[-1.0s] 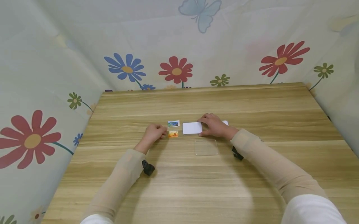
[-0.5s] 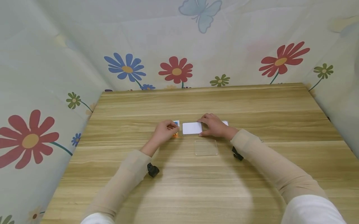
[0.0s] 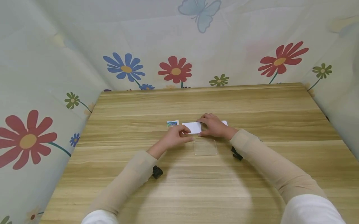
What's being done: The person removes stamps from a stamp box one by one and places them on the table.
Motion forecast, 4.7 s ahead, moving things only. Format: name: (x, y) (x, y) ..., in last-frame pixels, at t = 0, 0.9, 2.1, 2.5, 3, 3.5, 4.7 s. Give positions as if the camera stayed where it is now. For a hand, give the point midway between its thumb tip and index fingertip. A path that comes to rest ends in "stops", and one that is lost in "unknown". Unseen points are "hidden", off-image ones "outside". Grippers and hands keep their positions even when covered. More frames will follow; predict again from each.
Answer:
clear plastic box lid: (205, 147) (206, 147) (202, 149) (198, 147) (196, 141) (194, 134) (191, 128)
left hand: (188, 136) (195, 148) (191, 150) (187, 147) (185, 139) (183, 134) (181, 128)

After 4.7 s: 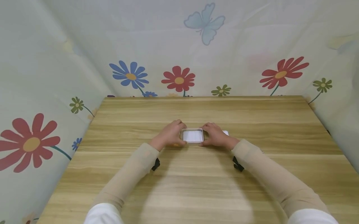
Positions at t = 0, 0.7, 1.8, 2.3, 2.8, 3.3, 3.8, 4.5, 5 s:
left hand: (183, 135) (183, 136) (184, 136) (184, 137) (184, 138) (184, 138) (184, 138) (188, 132) (199, 131)
right hand: (195, 136) (195, 136) (195, 136) (195, 136) (195, 136) (194, 136) (194, 136) (199, 132) (213, 132)

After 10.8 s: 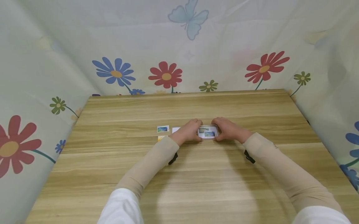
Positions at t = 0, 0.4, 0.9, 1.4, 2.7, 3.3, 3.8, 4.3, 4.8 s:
clear plastic box lid: (208, 132) (208, 132) (208, 132) (209, 132) (210, 134) (209, 141) (207, 147) stops
left hand: (199, 132) (199, 132) (199, 131) (199, 132) (200, 133) (199, 139) (198, 146) (198, 148) (197, 149)
right hand: (209, 132) (209, 131) (209, 131) (209, 132) (211, 133) (211, 139) (209, 145) (209, 147) (209, 148)

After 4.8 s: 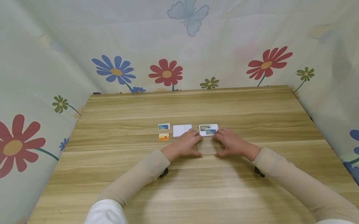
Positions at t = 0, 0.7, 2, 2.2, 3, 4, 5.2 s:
left hand: (199, 147) (198, 147) (198, 129) stops
right hand: (210, 146) (210, 146) (209, 131) stops

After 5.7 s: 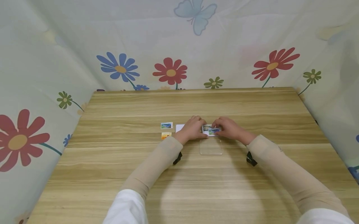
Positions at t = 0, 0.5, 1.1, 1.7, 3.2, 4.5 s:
blue-green postage stamp: (214, 131) (214, 131) (214, 132) (218, 128) (229, 125) (228, 125)
right hand: (210, 130) (210, 130) (212, 128) (215, 124) (226, 122) (225, 118)

